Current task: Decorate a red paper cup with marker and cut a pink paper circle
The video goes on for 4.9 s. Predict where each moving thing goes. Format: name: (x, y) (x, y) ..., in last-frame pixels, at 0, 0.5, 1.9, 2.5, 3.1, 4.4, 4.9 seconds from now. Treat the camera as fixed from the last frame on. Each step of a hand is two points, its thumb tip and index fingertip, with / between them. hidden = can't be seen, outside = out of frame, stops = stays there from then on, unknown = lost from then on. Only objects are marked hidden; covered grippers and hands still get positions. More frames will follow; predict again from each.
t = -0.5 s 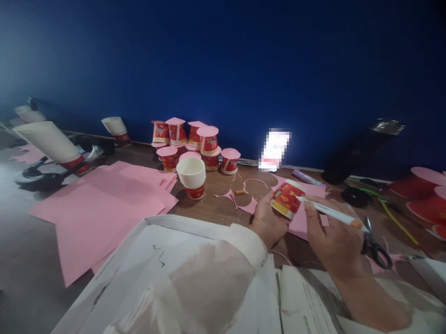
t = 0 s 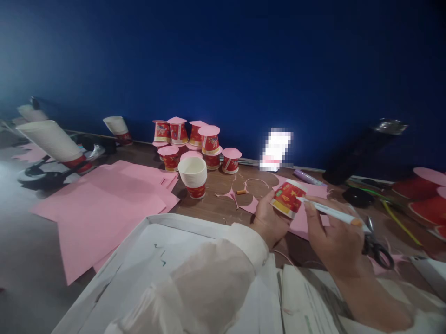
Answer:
white marker with orange end: (330, 212) (336, 212) (332, 212) (338, 211) (335, 209) (324, 211) (340, 213)
left hand: (278, 188)/(287, 186) (288, 198)/(288, 188) stops

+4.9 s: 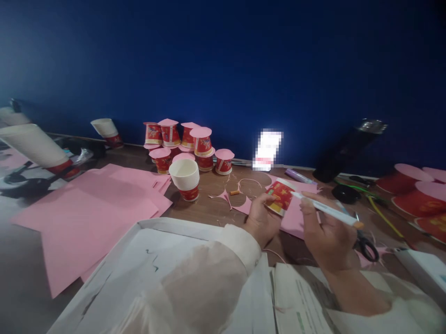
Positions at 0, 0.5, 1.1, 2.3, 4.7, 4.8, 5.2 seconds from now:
red patterned paper cup: (279, 197) (281, 198) (281, 200) (281, 198) (303, 198) stops
white marker with orange end: (327, 210) (318, 207) (315, 206) (323, 206) hidden hidden hidden
right hand: (302, 201)/(298, 195) (295, 198)/(292, 192) (294, 198)/(292, 192) (301, 198)/(300, 194) (308, 196)/(302, 186) (318, 188)/(295, 187) (317, 188)/(295, 186)

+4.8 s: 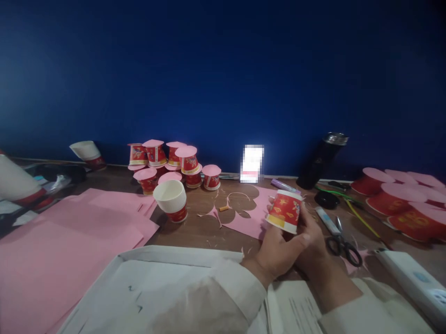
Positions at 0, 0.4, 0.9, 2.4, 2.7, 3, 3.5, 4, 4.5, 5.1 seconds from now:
red patterned paper cup: (285, 211) (287, 212) (281, 210) (267, 207) stops
left hand: (316, 236)/(305, 216) (313, 241)/(307, 218) (303, 224)/(296, 212) (280, 209)/(275, 207) unknown
right hand: (299, 202)/(280, 201) (300, 201)/(280, 200) (295, 202)/(274, 204) (289, 217)/(288, 207) (293, 216)/(294, 206) (292, 218)/(292, 208) (287, 223)/(287, 212) (290, 218)/(290, 206) (291, 217)/(291, 207) (292, 217)/(292, 209)

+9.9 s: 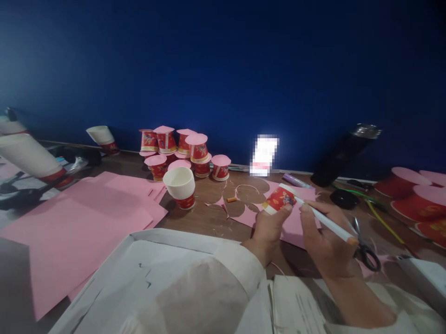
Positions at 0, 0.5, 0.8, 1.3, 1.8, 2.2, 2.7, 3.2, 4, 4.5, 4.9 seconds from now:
red patterned paper cup: (280, 200) (279, 200) (279, 200) (279, 201) (279, 202) (280, 203) (284, 206) stops
white marker with orange end: (326, 222) (325, 222) (322, 222) (318, 221) (315, 221) (316, 221) (337, 223) (331, 223) stops
right hand: (304, 208)/(304, 204) (303, 208)/(303, 206) (301, 208)/(300, 207) (297, 209)/(296, 208) (295, 210)/(294, 209) (295, 210)/(294, 209) (314, 207)/(313, 205) (308, 208)/(308, 206) stops

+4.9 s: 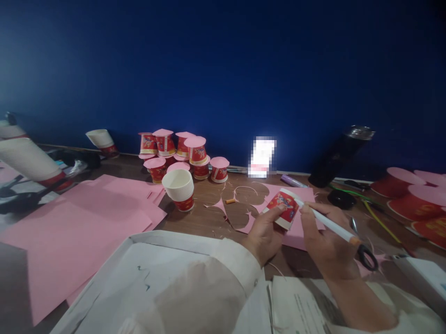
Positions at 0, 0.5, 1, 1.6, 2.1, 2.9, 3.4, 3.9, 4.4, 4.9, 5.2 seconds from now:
white marker with orange end: (328, 223) (329, 222) (329, 222) (330, 222) (330, 223) (329, 223) (327, 224) (325, 225) (326, 229) (316, 225) (317, 225)
right hand: (304, 207)/(304, 206) (306, 208)/(305, 207) (305, 208)/(304, 207) (305, 208)/(305, 206) (305, 208)/(305, 207) (306, 210)/(304, 210) (303, 210)/(302, 211) (301, 212)/(300, 214) (300, 214)/(298, 212) (295, 212)/(294, 210) (295, 212)/(294, 211)

